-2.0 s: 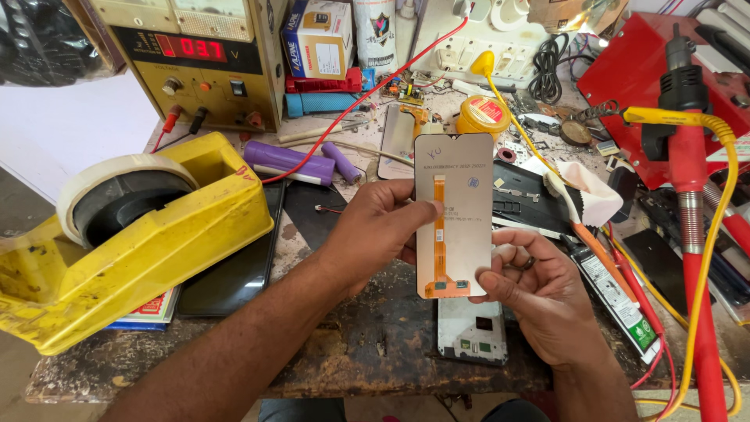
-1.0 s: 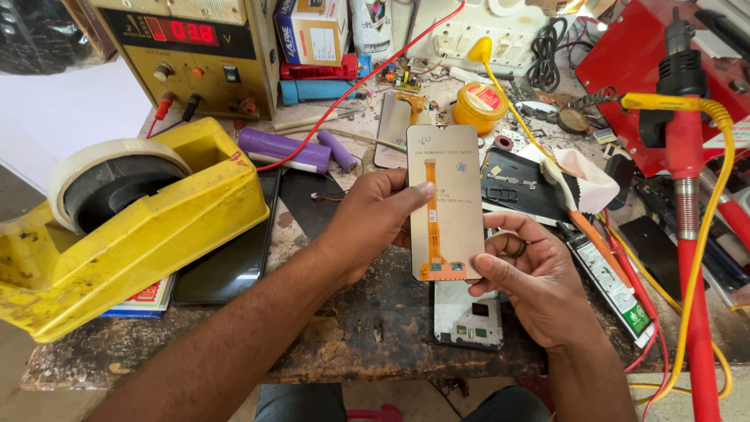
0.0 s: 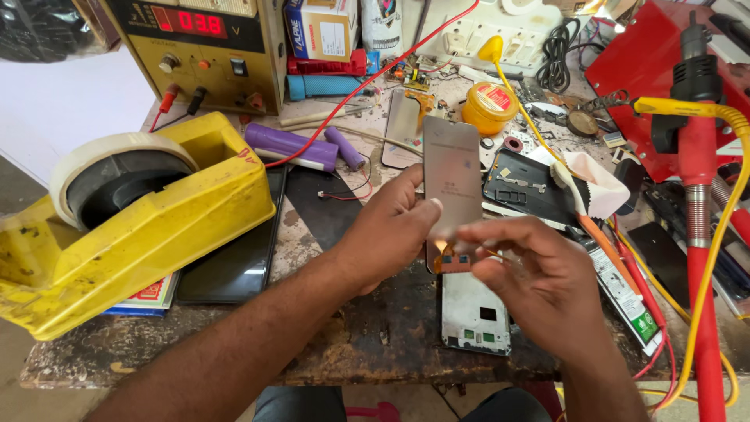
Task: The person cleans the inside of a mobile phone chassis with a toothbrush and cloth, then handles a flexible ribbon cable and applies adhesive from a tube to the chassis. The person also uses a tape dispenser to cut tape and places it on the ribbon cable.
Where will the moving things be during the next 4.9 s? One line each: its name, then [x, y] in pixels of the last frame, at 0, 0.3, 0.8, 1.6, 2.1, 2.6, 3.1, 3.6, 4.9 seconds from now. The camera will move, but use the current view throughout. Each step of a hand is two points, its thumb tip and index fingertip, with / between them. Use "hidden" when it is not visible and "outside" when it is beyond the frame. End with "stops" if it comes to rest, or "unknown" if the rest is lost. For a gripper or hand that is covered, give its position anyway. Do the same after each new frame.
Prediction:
phone display panel with orange ribbon cable: [452, 195] [457, 199] [463, 175] [458, 234] [468, 251] [465, 227] [463, 239] [463, 240] [473, 257]
left hand: [434, 208]/[455, 184] [445, 211]/[465, 188] [462, 193]/[456, 133] [499, 270]/[458, 127] [500, 283]/[480, 139] [497, 273]/[454, 128] [497, 279]/[466, 136] [498, 274]/[467, 139] [501, 287]/[488, 154]
right hand: [475, 264]/[471, 239] [458, 257]/[454, 232] [476, 247]/[478, 229] [495, 244]/[504, 220] [493, 242]/[493, 221] [501, 224]/[644, 176] [485, 230]/[488, 203] [493, 225]/[549, 170] [485, 230]/[515, 162]

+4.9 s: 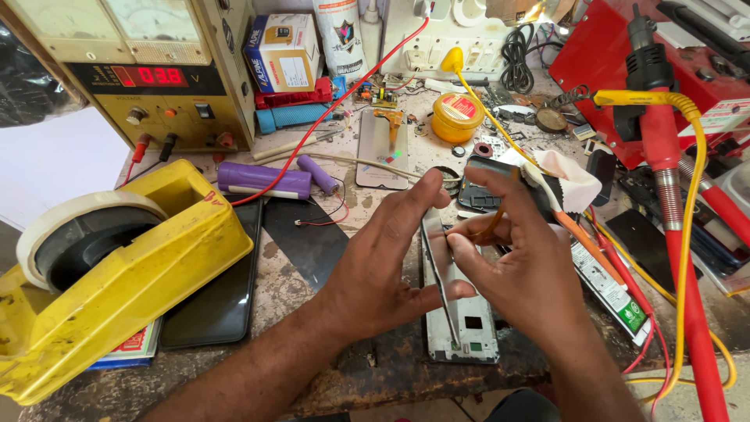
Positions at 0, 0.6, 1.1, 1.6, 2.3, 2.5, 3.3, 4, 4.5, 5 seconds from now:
phone display panel with orange ribbon cable: [439, 272] [439, 266] [442, 279] [441, 279] [440, 277] [455, 291] [396, 233] [413, 192] [426, 209] [430, 213]
left hand: [470, 299]/[430, 174] [472, 301]/[429, 173] [473, 300]/[439, 177] [472, 301]/[442, 184] [469, 299]/[438, 183] [472, 303]/[454, 196] [457, 277]/[394, 157] [373, 182]/[430, 190] [384, 190]/[435, 209] [388, 192]/[439, 212]
right hand: [451, 242]/[471, 173] [463, 232]/[502, 173] [458, 243]/[481, 163] [459, 233]/[503, 169] [458, 242]/[495, 162] [458, 238]/[498, 151] [488, 220]/[512, 176] [438, 297]/[438, 239] [420, 258]/[413, 248] [419, 259]/[412, 248]

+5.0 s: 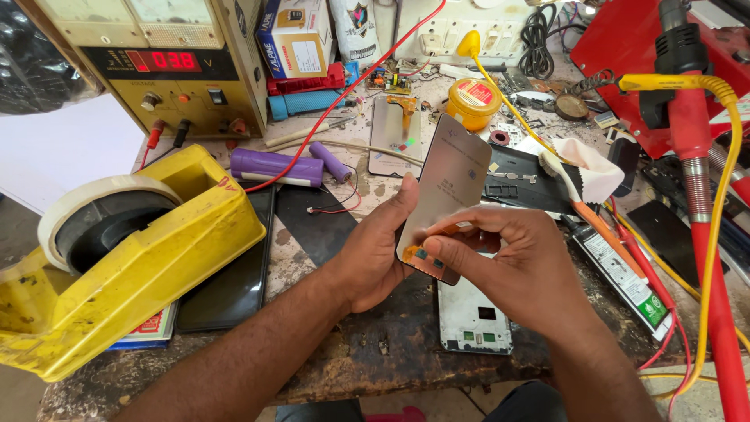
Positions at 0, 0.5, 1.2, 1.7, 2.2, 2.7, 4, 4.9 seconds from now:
phone display panel with orange ribbon cable: [445, 199] [447, 201] [448, 199] [449, 199] [449, 199] [462, 188] [490, 206] [441, 155]
left hand: [403, 177]/[455, 198] [403, 179]/[453, 198] [405, 179]/[456, 200] [407, 180]/[454, 198] [406, 179]/[454, 200] [437, 249]/[462, 202] [443, 253]/[480, 231] [414, 202]/[438, 190]
right hand: [434, 246]/[427, 234] [434, 243]/[425, 231] [434, 243]/[424, 231] [433, 244]/[426, 230] [432, 245]/[428, 230] [433, 244]/[481, 170] [486, 184]/[539, 119] [426, 247]/[472, 170]

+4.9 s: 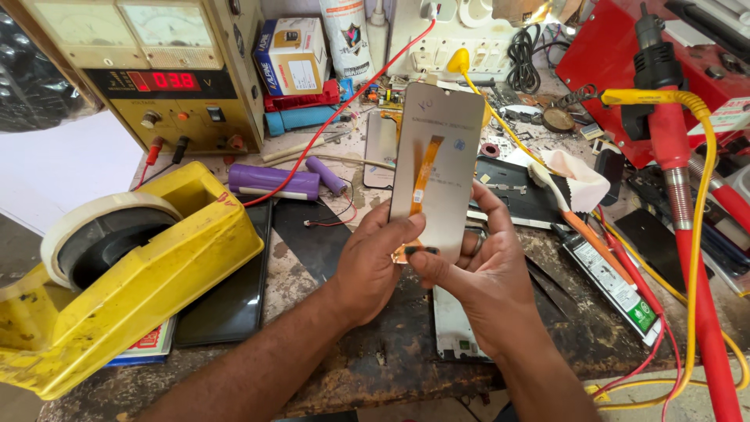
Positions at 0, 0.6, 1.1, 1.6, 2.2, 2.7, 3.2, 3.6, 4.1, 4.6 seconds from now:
phone display panel with orange ribbon cable: [435, 173] [427, 208] [448, 208] [443, 218] [448, 222] stops
yellow tape dispenser: [123, 280] [123, 280] [123, 280] [119, 267] [236, 270] [326, 270] [338, 270] [334, 272] stops
left hand: [410, 218]/[432, 206] [424, 222]/[429, 209] [427, 207]/[404, 172] [70, 316]/outside [240, 354]/[121, 340] [383, 373]/[298, 342] [362, 372]/[324, 332] [364, 377]/[308, 316] [361, 380]/[339, 326] [355, 377]/[360, 352]
right hand: [422, 261]/[465, 188] [453, 259]/[479, 198] [442, 267]/[520, 186] [434, 264]/[502, 195] [433, 319]/[460, 271] [399, 362]/[380, 313] [353, 306]/[358, 325] [379, 339]/[373, 355] [375, 363]/[372, 372] [374, 368]/[374, 366]

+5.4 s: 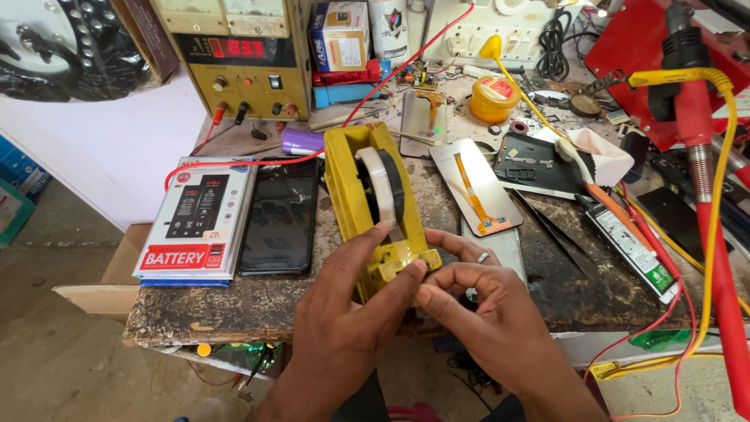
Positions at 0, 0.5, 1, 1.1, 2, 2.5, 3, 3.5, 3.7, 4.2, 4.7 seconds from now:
phone display panel with orange ribbon cable: [475, 188] [475, 188] [475, 188] [475, 188] [475, 188] [475, 188] [475, 188] [475, 188] [475, 188] [487, 200] [489, 197]
yellow tape dispenser: [375, 213] [381, 211] [240, 156] [216, 160] [213, 177] stops
white phone chassis: [499, 250] [499, 250] [499, 250] [499, 250] [499, 250] [499, 250] [499, 250] [499, 250] [499, 250] [499, 250] [567, 231]
piece of clear tape: [420, 281] [497, 276] [511, 238] [510, 236] [556, 217] [603, 205] [656, 204] [570, 215] [570, 213] hidden hidden
left hand: [404, 298]/[419, 264] [461, 296]/[382, 239] [280, 248]/[176, 193] [247, 229]/[151, 172] [549, 231]/[532, 220] [599, 226]/[578, 212] [576, 200]/[595, 185] [546, 179]/[605, 166] [504, 209]/[545, 158] [462, 220]/[546, 191] [471, 212]/[523, 192]
right hand: [421, 299]/[419, 303] [518, 289]/[502, 280] [528, 260]/[520, 240] [518, 261]/[510, 243] [659, 223]/[567, 210] [709, 216]/[615, 197] [677, 214]/[642, 188] [598, 218]/[579, 221] [591, 214]/[574, 214] [583, 248]/[568, 237] [514, 319]/[521, 263]

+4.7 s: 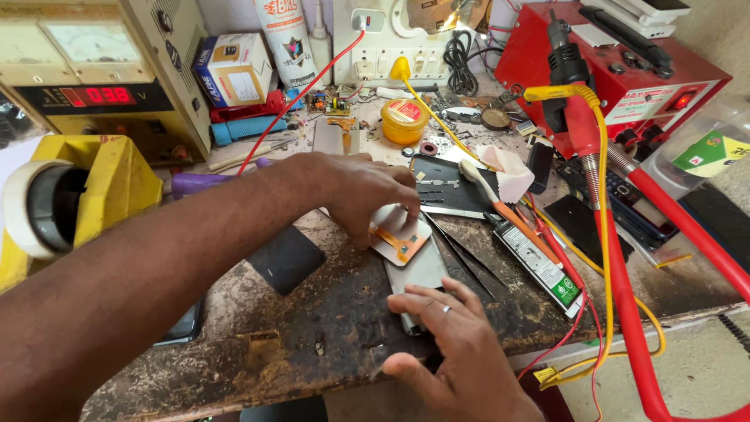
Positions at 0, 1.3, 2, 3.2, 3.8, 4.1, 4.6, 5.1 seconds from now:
phone display panel with orange ribbon cable: [393, 225] [351, 206] [367, 187] [374, 193] [374, 193] [374, 189] [363, 174] [365, 177]
piece of clear tape: hidden [367, 141] [376, 122] [378, 125] [381, 128] [377, 124] [372, 116] [371, 121]
left hand: [359, 250]/[410, 222] [341, 150]/[347, 156] [347, 116]/[364, 116] [353, 112]/[370, 126] [356, 115]/[365, 124] [356, 112]/[364, 120] [344, 102]/[357, 110] [344, 106]/[355, 111]
right hand: [384, 367]/[397, 302] [396, 124]/[381, 145] [396, 120]/[391, 125] [396, 122]/[397, 118] [412, 113]/[400, 118] [400, 115]/[389, 113] [392, 128]/[386, 99] [395, 119]/[389, 110]

